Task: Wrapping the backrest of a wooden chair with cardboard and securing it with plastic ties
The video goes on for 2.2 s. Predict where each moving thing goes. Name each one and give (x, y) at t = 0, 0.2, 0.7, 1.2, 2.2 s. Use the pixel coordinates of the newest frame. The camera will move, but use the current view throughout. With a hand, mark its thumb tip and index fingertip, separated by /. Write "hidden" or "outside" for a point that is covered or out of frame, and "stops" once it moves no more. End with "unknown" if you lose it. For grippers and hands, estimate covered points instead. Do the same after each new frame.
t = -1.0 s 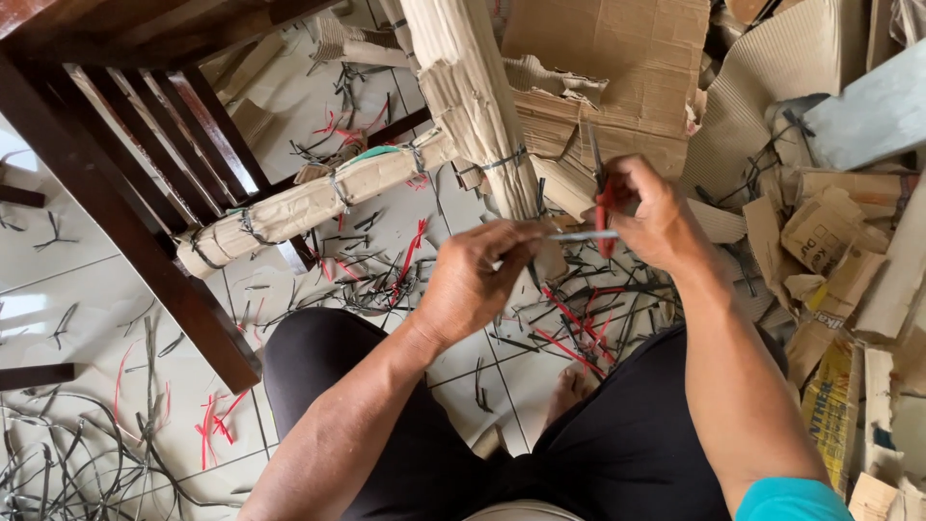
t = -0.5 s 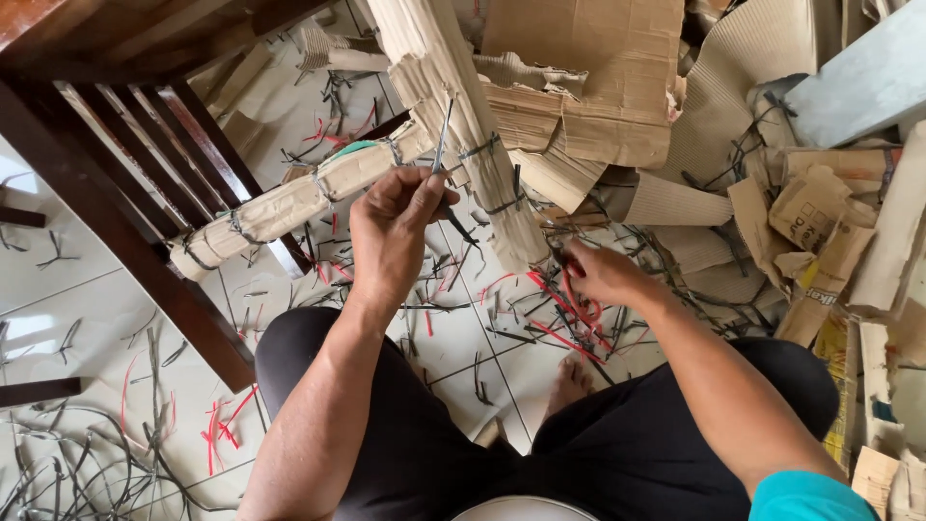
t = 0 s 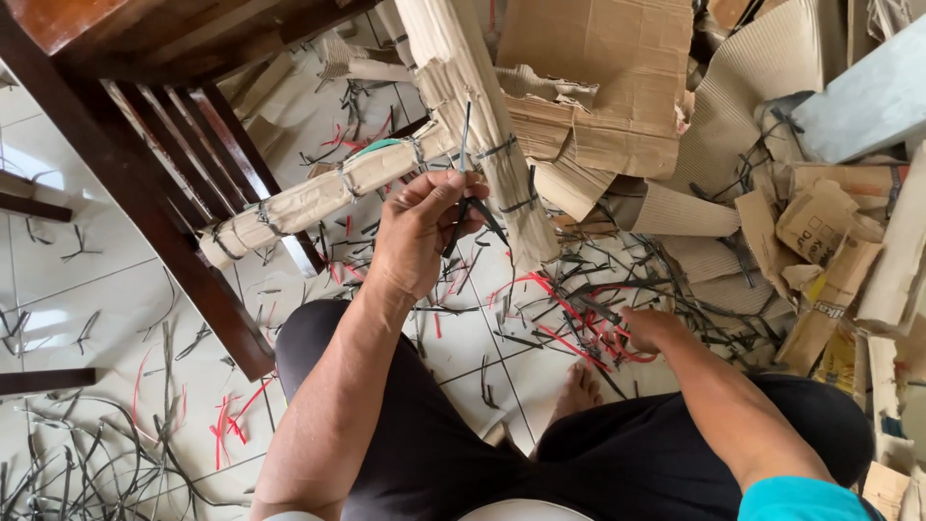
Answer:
gray-black plastic tie: (463, 171) (468, 177) (477, 195) (621, 146) (630, 150)
left hand: (456, 176)/(467, 178) (462, 180)/(475, 182) (478, 201)/(483, 200) (432, 244)/(436, 244) (531, 172)/(483, 102)
right hand: (631, 333)/(625, 305) (633, 299)/(633, 289) (493, 247)/(490, 226) (692, 82)/(654, 94) (633, 123)/(597, 122)

